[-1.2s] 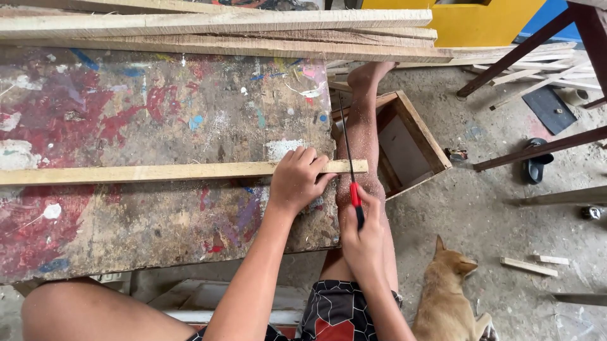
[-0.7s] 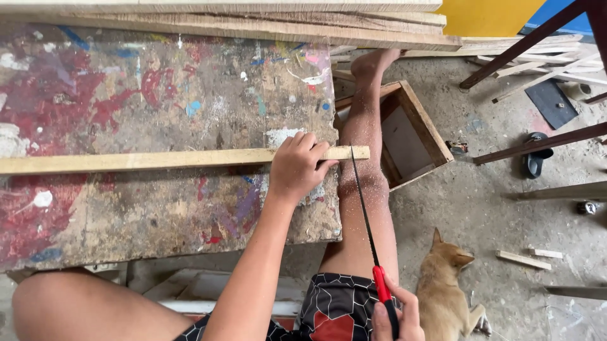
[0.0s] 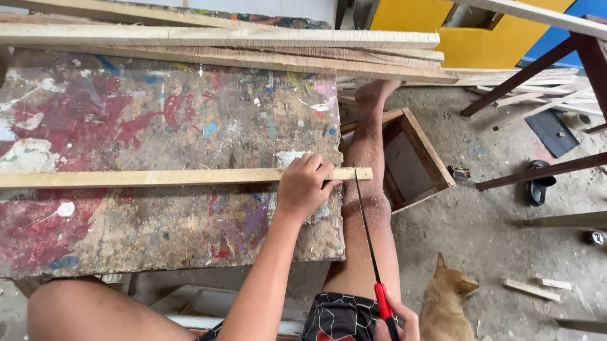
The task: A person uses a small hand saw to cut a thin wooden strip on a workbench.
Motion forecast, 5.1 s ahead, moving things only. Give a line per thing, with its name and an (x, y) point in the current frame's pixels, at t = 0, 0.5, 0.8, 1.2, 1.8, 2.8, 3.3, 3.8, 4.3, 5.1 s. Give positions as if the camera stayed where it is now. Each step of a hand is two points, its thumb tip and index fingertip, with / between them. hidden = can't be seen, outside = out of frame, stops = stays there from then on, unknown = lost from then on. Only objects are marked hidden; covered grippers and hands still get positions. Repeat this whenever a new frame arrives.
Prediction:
small hand saw with red and black handle: (376, 270) (358, 180) (378, 283) (356, 173) (367, 283) (375, 242) (370, 232) (368, 236) (370, 250) (376, 261)
right hand: (379, 313)/(383, 291) (360, 213)/(362, 195) (382, 326)/(389, 304) (357, 209)/(360, 191) (384, 320)/(382, 299) (377, 286)/(385, 263) (372, 282)/(379, 257) (373, 283)/(380, 258) (372, 296)/(379, 271) (383, 305)/(384, 282)

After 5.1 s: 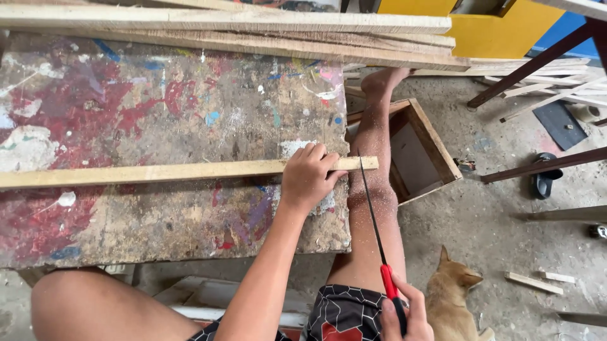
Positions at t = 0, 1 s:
small hand saw with red and black handle: (381, 252) (381, 236)
right hand: (388, 296)/(389, 273) (387, 283)/(390, 262)

